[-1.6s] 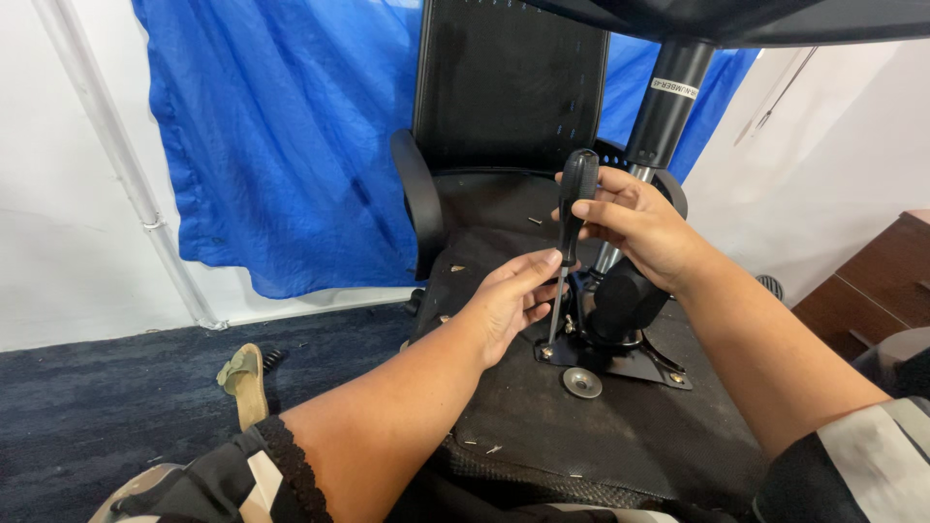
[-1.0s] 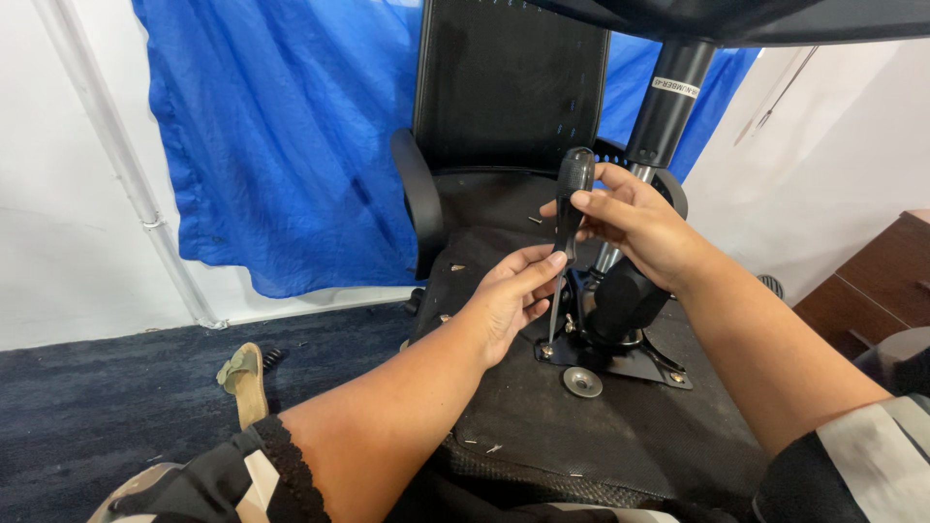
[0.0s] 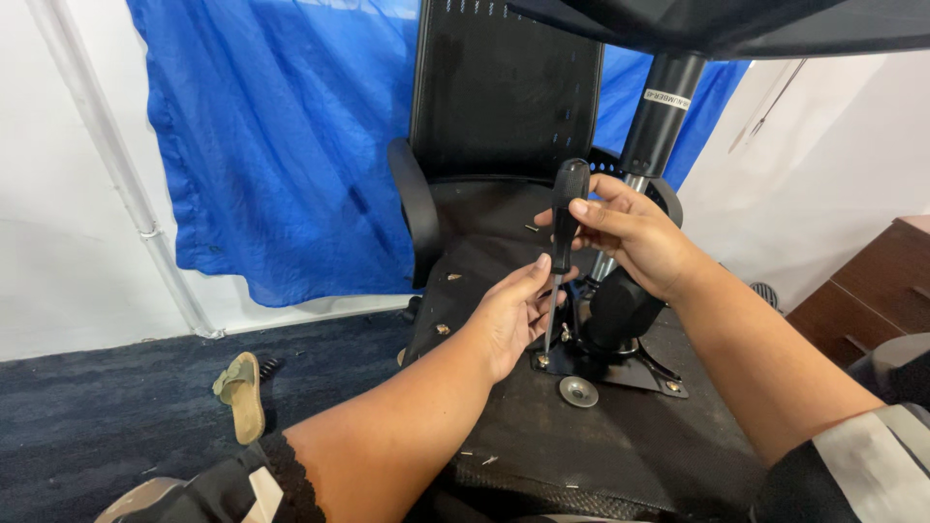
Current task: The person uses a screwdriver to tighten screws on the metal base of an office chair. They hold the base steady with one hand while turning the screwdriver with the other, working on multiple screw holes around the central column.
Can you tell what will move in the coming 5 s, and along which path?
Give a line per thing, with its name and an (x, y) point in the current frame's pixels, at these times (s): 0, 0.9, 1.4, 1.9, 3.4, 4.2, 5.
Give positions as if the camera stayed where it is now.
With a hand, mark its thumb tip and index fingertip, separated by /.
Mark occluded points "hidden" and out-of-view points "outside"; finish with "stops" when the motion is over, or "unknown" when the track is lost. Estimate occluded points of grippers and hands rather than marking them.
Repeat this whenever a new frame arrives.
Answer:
left hand: (545, 255)/(569, 265) (555, 259)/(567, 267) (554, 256)/(569, 265) (548, 263)/(560, 271) (556, 270)/(563, 268) (548, 264)/(561, 272) (545, 263)/(568, 269)
right hand: (576, 201)/(560, 199) (570, 214)/(553, 195) (564, 215)/(550, 194) (563, 223)/(551, 200) (564, 219)/(555, 198) (565, 220)/(554, 193) (559, 227)/(552, 198)

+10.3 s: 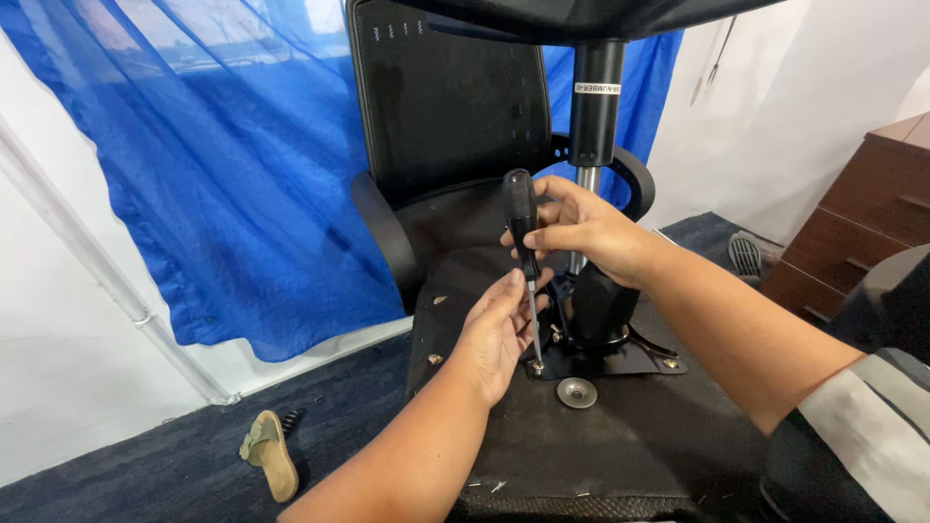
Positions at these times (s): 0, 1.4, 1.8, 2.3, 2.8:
right hand: (528, 237)/(514, 205) (526, 229)/(512, 212) (520, 239)/(507, 215) (519, 244)/(510, 226) (522, 228)/(514, 219)

